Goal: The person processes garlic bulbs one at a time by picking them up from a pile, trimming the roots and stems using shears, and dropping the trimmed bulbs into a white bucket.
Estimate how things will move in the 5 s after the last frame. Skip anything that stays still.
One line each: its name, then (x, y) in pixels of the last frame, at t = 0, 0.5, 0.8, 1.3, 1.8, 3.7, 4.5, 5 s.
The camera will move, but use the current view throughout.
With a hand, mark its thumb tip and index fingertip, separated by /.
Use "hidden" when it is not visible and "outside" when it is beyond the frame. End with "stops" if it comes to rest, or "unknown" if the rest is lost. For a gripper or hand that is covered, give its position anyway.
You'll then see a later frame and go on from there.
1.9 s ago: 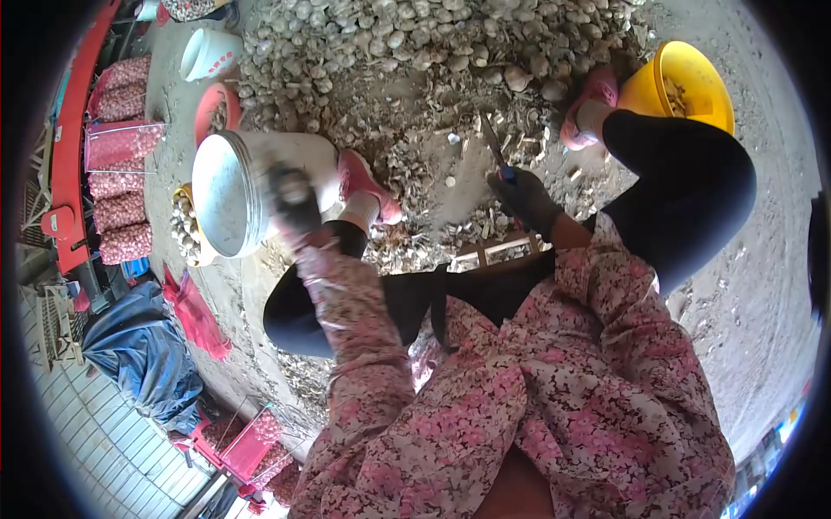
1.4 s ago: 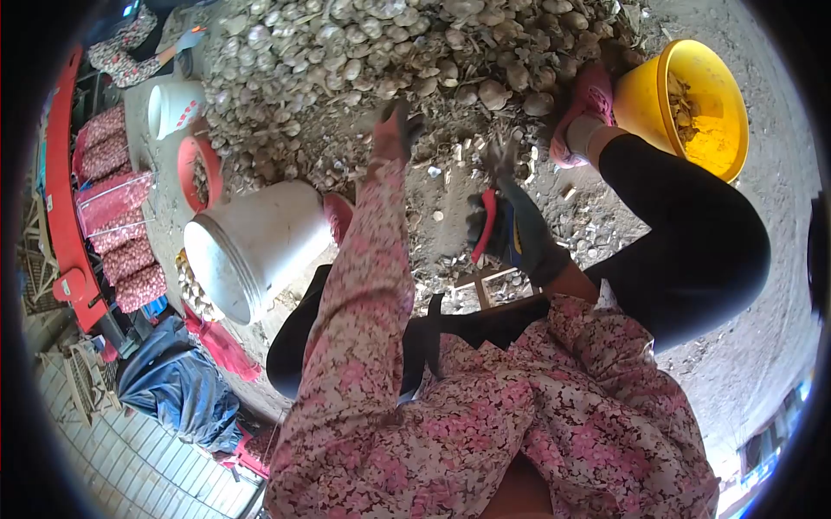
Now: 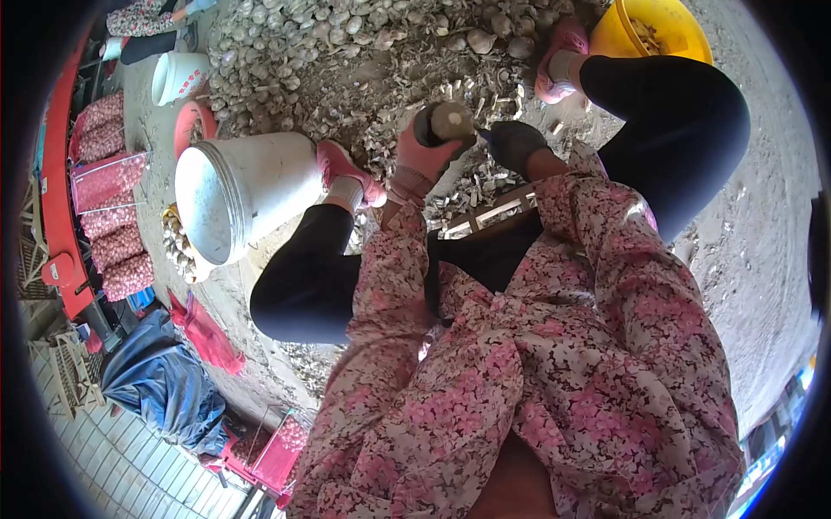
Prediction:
shears with red and blue handles: (480, 131) (466, 131) (507, 117) (513, 95) (511, 77) (493, 88) (474, 77) (460, 116)
garlic bulb: (449, 121) (426, 112) (334, 110) hidden hidden hidden hidden hidden
garlic bulb: hidden hidden hidden hidden hidden (437, 65) (431, 62) (416, 103)
left hand: (459, 137)/(442, 106) (415, 109)/(430, 110) (314, 119)/(329, 101) (432, 44)/(425, 45) (450, 25)/(464, 30) (418, 56)/(433, 48) (445, 69)/(425, 53) (436, 113)/(410, 93)
right hand: (487, 141)/(496, 139) (455, 154)/(455, 141) (491, 114)/(488, 129) (496, 92)/(490, 103) (491, 83)/(500, 88) (484, 85)/(472, 101) (488, 93)/(499, 64) (476, 134)/(482, 91)

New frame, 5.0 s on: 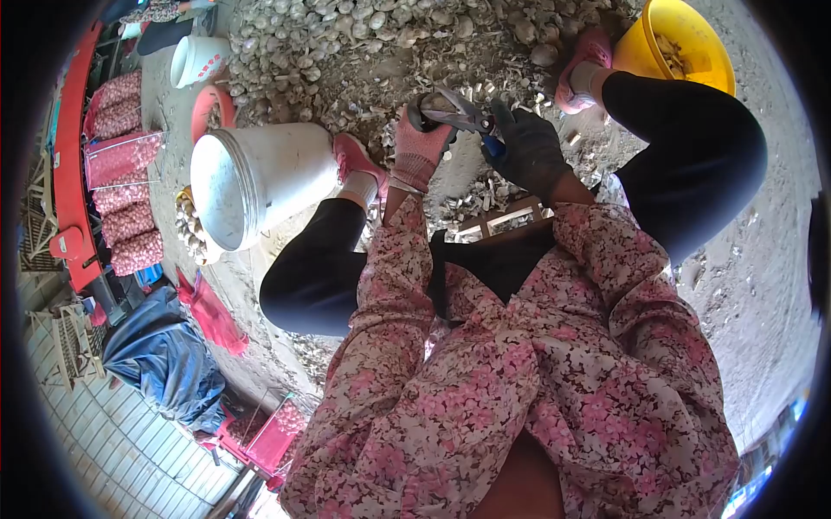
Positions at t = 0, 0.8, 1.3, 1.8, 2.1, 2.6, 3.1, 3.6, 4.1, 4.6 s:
shears with red and blue handles: (478, 125) (500, 135) (494, 142) (493, 136) (509, 95) (494, 87) (479, 121) (443, 128) (488, 110) (494, 102)
garlic bulb: (435, 108) (429, 110) (411, 128) hidden hidden hidden hidden hidden hidden hidden
garlic bulb: hidden hidden hidden hidden hidden (417, 37) (439, 92) (407, 121) (218, 165) hidden
left hand: (454, 119)/(429, 97) (444, 136)/(442, 114) (406, 132)/(411, 122) (335, 75)/(341, 76) (403, 39)/(395, 37) (409, 45)/(413, 32) (455, 113)/(455, 94) (421, 137)/(403, 106) (222, 189)/(233, 148) outside
right hand: (492, 144)/(501, 101) (506, 152)/(511, 145) (485, 170)/(492, 164) (490, 159)/(499, 171) (492, 104)/(496, 116) (486, 103)/(503, 86) (480, 137)/(489, 135) (457, 151)/(466, 113) (474, 118)/(470, 132) (480, 103)/(478, 119)

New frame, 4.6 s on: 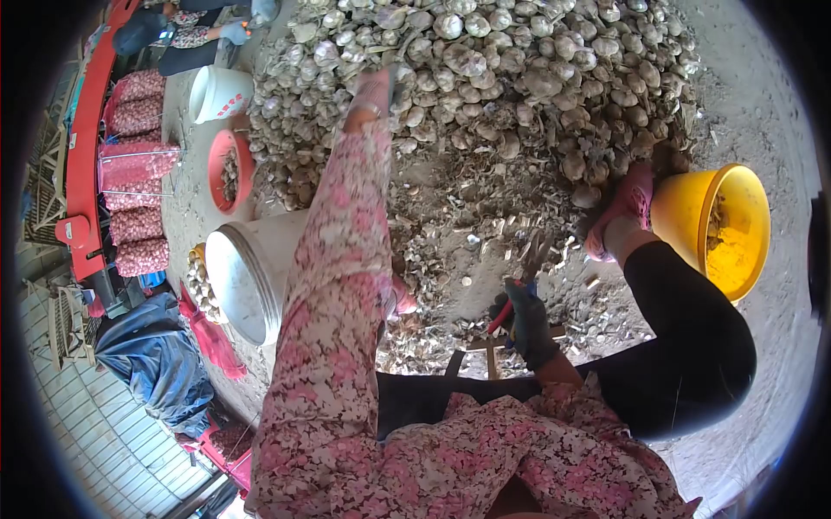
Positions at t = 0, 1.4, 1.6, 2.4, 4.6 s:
shears with red and blue handles: (526, 279) (511, 299) (491, 320) (510, 283) (514, 270)
garlic bulb: hidden (459, 330) (421, 313) hidden hidden
left hand: (400, 79)/(391, 74) (469, 347)/(458, 315) (418, 324)/(427, 307) (384, 182)/(377, 166) (459, 158)/(453, 147)
right hand: (511, 283)/(505, 291) (511, 321)/(520, 309) (478, 349)/(488, 322) (492, 299)/(492, 297) (496, 292)/(512, 273)

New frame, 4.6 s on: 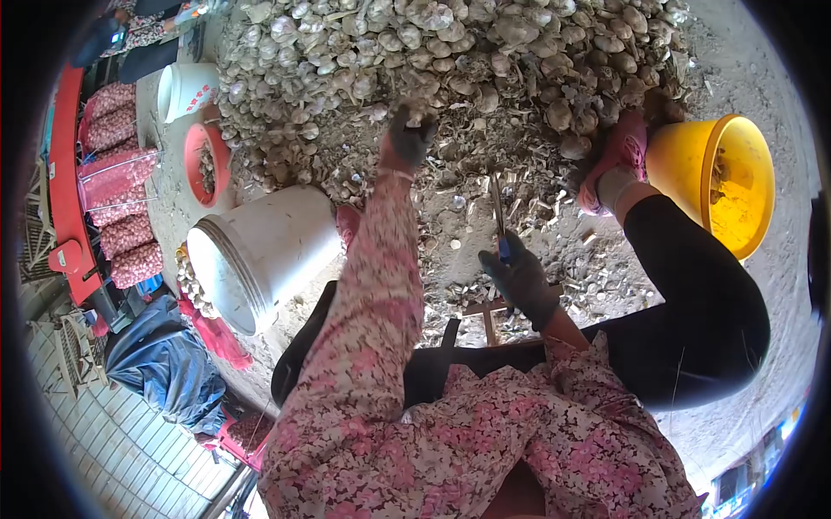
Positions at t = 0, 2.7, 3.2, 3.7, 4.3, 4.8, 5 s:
shears with red and blue handles: (501, 231) (548, 253) (505, 310) (483, 308) (483, 299) (477, 295) (501, 257)
garlic bulb: hidden (494, 184) (421, 273) (445, 276) (446, 284) (429, 289) (426, 299)
left hand: (432, 116)/(425, 105) (516, 203)/(515, 183) (438, 294)/(427, 264) (464, 299)/(419, 255) (465, 303)/(429, 264) (447, 307)/(411, 273) (432, 317)/(412, 285)
right hand: (483, 257)/(499, 234) (531, 272)/(528, 261) (488, 338)/(511, 300) (488, 332)/(513, 289) (481, 315)/(497, 281) (490, 309)/(492, 295) (506, 278)/(511, 268)

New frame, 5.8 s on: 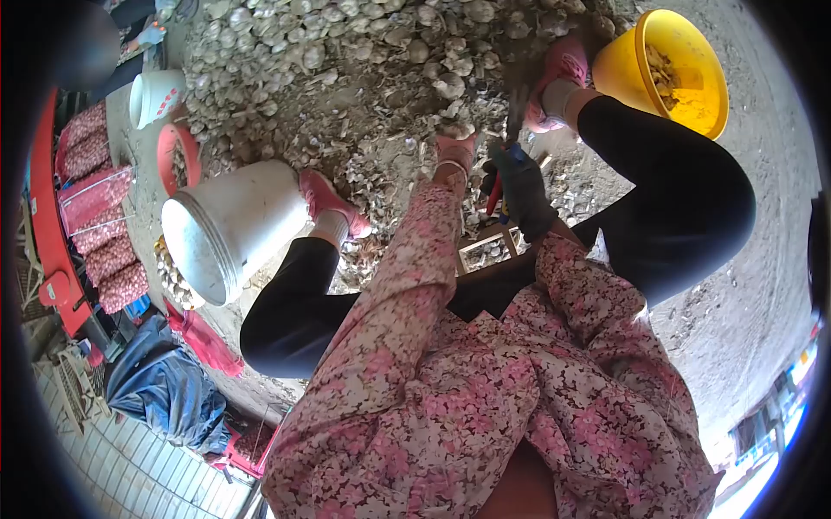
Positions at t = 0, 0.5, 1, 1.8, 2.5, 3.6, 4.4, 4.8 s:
shears with red and blue handles: (509, 143) (464, 159) (453, 202) (476, 190) (498, 140) (458, 187) (463, 151) (479, 140)
garlic bulb: (457, 130) (420, 140) (408, 202) (449, 203) hidden hidden hidden hidden
garlic bulb: (449, 86) (449, 86) (449, 86) (449, 86) (453, 84) (416, 165) (180, 255) hidden
left hand: (456, 131)/(435, 124) (434, 155)/(415, 127) (427, 221)/(400, 183) (447, 224)/(438, 180) (462, 96)/(437, 75) (431, 187)/(410, 155) (283, 175)/(278, 162) (392, 117)/(376, 100)
right hand: (492, 148)/(490, 153) (473, 185)/(489, 142) (466, 218)/(462, 186) (474, 194)/(484, 188) (478, 145)/(473, 159) (471, 205)/(476, 182) (446, 170)/(451, 173) (458, 153)/(461, 161)

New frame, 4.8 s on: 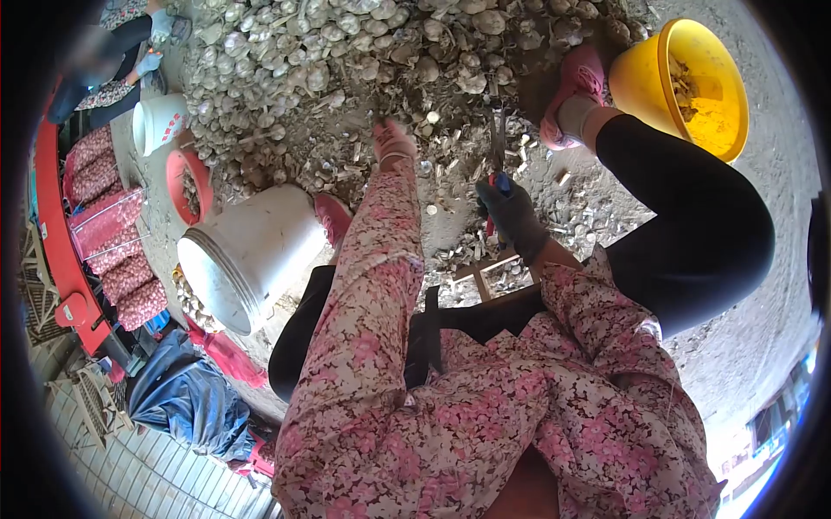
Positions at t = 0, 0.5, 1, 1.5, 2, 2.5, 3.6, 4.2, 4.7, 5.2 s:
shears with red and blue handles: (497, 169) (463, 193) (476, 210) (477, 228) (496, 217) (469, 245) (499, 182) (482, 172) (465, 223) (463, 224)
garlic bulb: hidden (418, 174) (450, 222) (416, 217) (443, 255) (425, 252) hidden hidden hidden hidden
garlic bulb: hidden hidden hidden hidden hidden hidden hidden (427, 137) (400, 198) (427, 217)
left hand: (405, 137)/(388, 120) (430, 185)/(416, 156) (452, 238)/(446, 213) (438, 232)/(425, 218) (455, 267)/(452, 238) (418, 268)/(420, 251) (434, 47)/(437, 51) (413, 134)/(430, 125) (418, 208)/(398, 187) (450, 233)/(420, 204)
right hand: (477, 184)/(480, 191) (476, 213)/(488, 176) (483, 226)/(490, 213) (465, 259)/(475, 248) (477, 240)/(475, 243) (462, 276)/(467, 250) (480, 184)/(479, 192) (472, 197)/(485, 179) (464, 241)/(475, 207) (477, 243)/(483, 217)

